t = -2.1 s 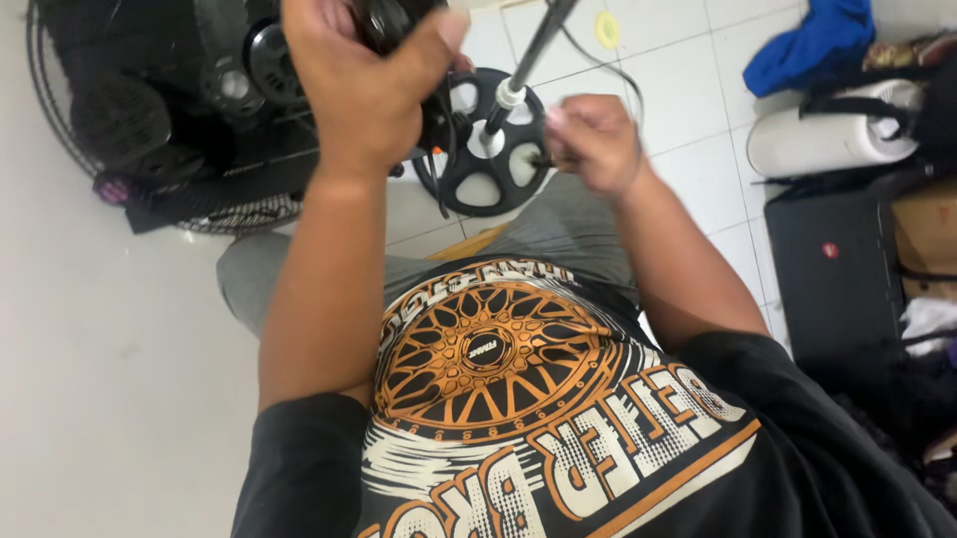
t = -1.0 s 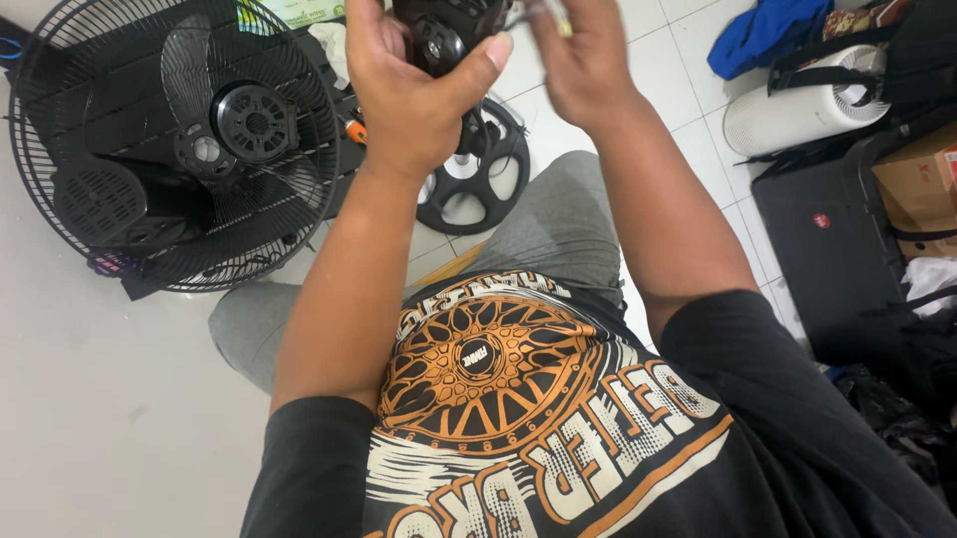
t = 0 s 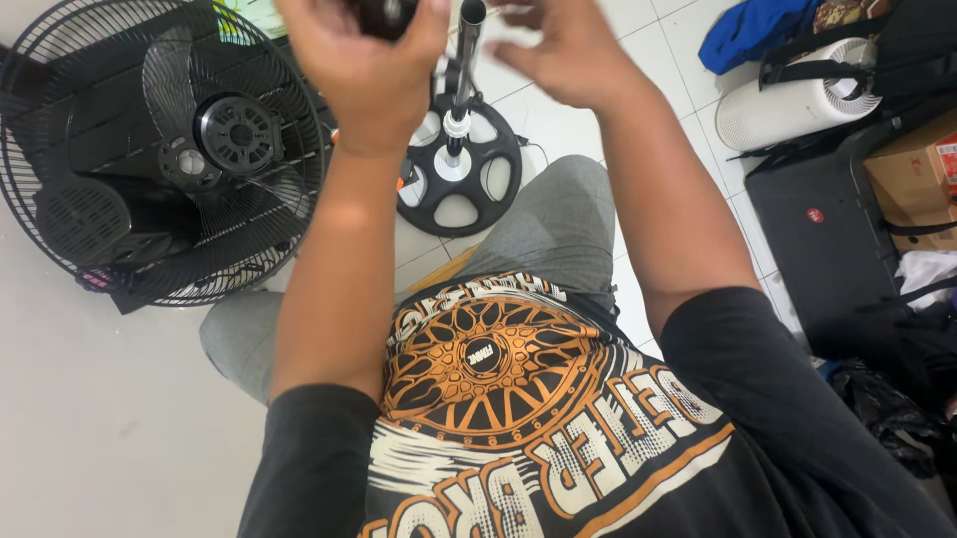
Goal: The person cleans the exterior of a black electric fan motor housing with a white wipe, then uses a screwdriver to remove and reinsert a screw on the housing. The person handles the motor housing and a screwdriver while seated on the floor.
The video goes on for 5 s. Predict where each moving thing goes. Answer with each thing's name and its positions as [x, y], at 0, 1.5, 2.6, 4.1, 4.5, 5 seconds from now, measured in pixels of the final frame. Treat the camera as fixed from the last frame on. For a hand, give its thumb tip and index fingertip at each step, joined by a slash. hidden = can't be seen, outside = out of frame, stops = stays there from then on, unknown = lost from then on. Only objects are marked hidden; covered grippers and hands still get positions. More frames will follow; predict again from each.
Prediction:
black fan motor assembly: [381, 15] [378, 38] [356, 38] [352, 52] [348, 49] [346, 38]
left hand: [436, 2]/outside [441, 37]/outside [422, 40]/outside [417, 51]/outside stops
right hand: [493, 47]/outside [474, 50]/[481, 51] [457, 42]/[462, 32] unknown

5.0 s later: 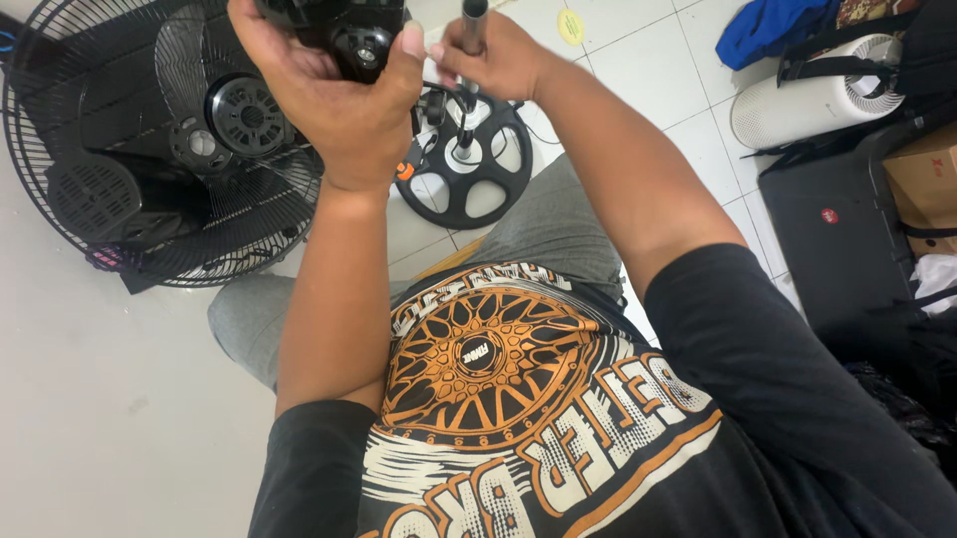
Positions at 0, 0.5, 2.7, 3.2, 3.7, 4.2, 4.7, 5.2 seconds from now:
black fan motor assembly: [347, 33] [358, 37] [496, 6] [493, 25] [492, 12] [490, 17] [467, 8] [469, 0]
right hand: [436, 58]/[444, 71] [438, 39]/[454, 35] [518, 19]/[524, 2] [512, 40]/[514, 20] [508, 28]/[508, 17] [518, 21]/[510, 6] [503, 30]/[498, 6] unknown

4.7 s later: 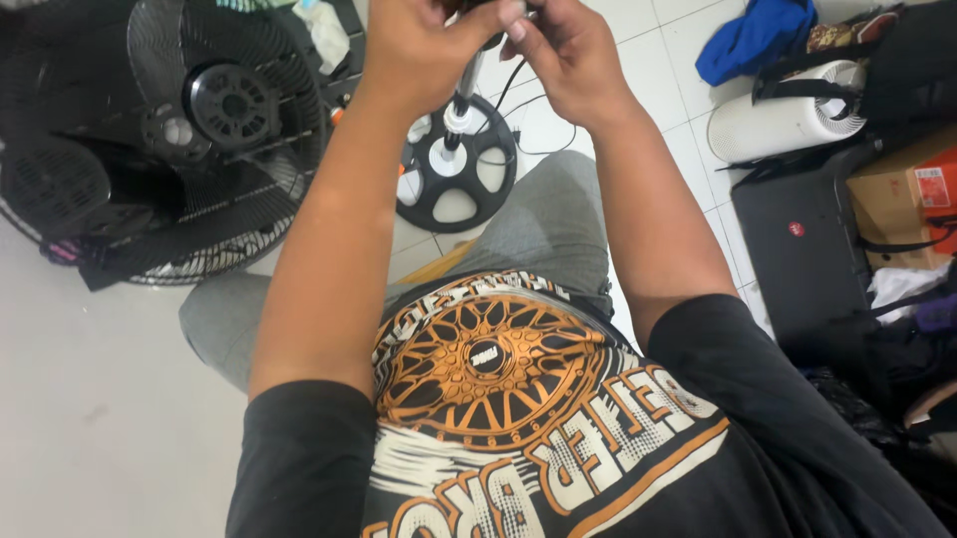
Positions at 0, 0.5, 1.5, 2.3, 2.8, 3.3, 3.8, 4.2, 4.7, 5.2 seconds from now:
black fan motor assembly: [481, 7] outside outside outside outside [478, 0] outside stops
left hand: [509, 17]/[493, 4] [509, 29]/outside [503, 30]/outside [509, 26]/outside [507, 33]/outside [513, 40]/outside [517, 40]/outside [524, 29]/outside [501, 47]/outside [499, 59]/[493, 13]

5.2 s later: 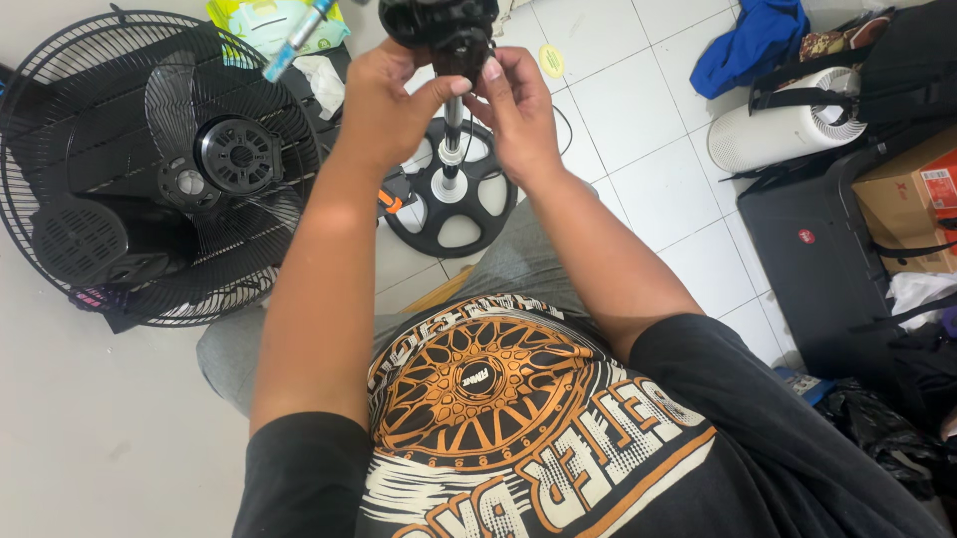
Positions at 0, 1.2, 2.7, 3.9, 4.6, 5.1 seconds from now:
black fan motor assembly: [441, 27] [434, 18] [441, 15] [426, 24] [417, 23] [427, 21]
fan stand with round base: [449, 184] [449, 184] [449, 184] [449, 184] [462, 200] [446, 190]
left hand: [466, 87]/[455, 46] [469, 83]/[414, 8] [472, 82]/[442, 31] [459, 75]/[438, 47] [501, 58]/[431, 28] [491, 74]/[457, 34]
right hand: [493, 68]/[483, 64] [491, 69]/[480, 52] [498, 58]/[443, 53] [487, 47]/[469, 51] [448, 138]/[457, 106] [489, 102]/[481, 87]

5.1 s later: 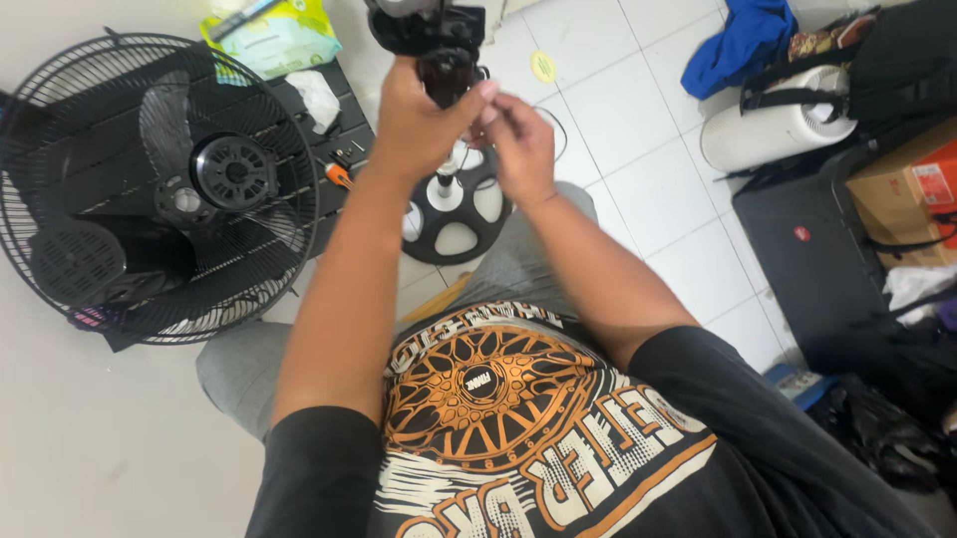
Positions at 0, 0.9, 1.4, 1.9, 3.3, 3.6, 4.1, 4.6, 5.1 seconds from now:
black fan motor assembly: [429, 33] [433, 37] [443, 42] [449, 38] [469, 25] stops
black vented motor housing: [108, 260] [108, 260] [108, 260] [108, 260] [108, 260] [108, 260] [108, 260] [143, 237] [242, 178]
left hand: [490, 83]/[456, 45] [433, 68]/[438, 18] [418, 54]/[426, 22] [429, 43]/[443, 27] [441, 138]/[401, 83] [363, 173]/[337, 147] [219, 196]/[176, 218] [153, 188]/[59, 245] [303, 187]/[153, 192]
right hand: [487, 111]/[479, 96] [482, 91]/[495, 58] [466, 110]/[476, 104] [440, 132]/[468, 112] [443, 158]/[464, 110] [400, 205]/[384, 157] [397, 186]/[381, 131] [401, 173]/[389, 120] [377, 112]/[368, 104]

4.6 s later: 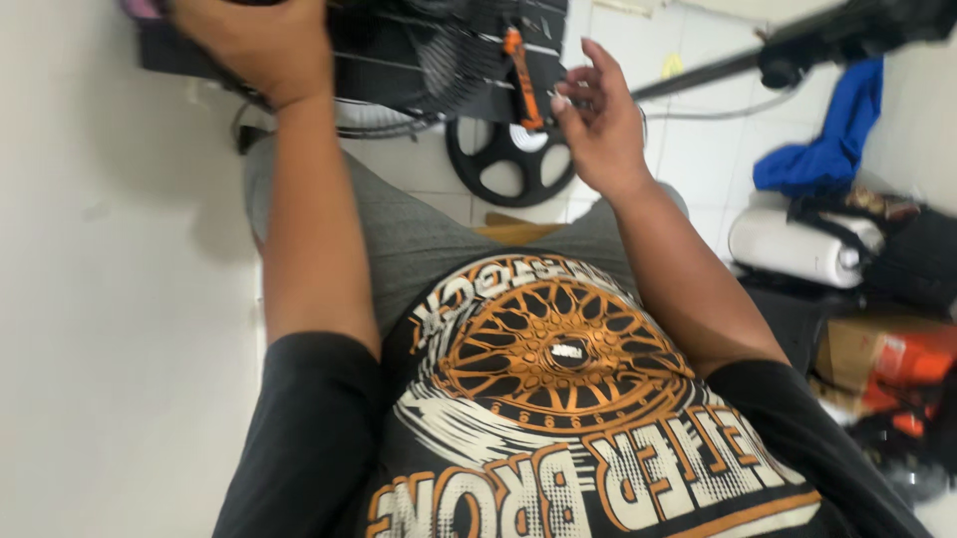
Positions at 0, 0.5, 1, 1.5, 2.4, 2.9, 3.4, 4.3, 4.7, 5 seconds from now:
black vented motor housing: [262, 6] [442, 12] [455, 16] [553, 4] [628, 54] [607, 13] [610, 12] [590, 23] outside [569, 6]
white wipe: hidden hidden outside [705, 9] [763, 65] [695, 49] [691, 32] [780, 50] [713, 31] [790, 16]
left hand: outside [486, 62]/outside [489, 73]/outside [576, 68]/outside [629, 115]/outside [618, 83]/outside [616, 83]/outside [604, 64]/outside [588, 59]/outside [577, 53]/outside
right hand: [559, 106]/[588, 46] [546, 27]/[542, 14] outside [665, 42]/[722, 9] [694, 90]/[707, 57] [675, 90]/[678, 41] [649, 99]/[652, 43] [720, 60]/[748, 2] [660, 70]/[670, 40] [713, 57]/[747, 7]

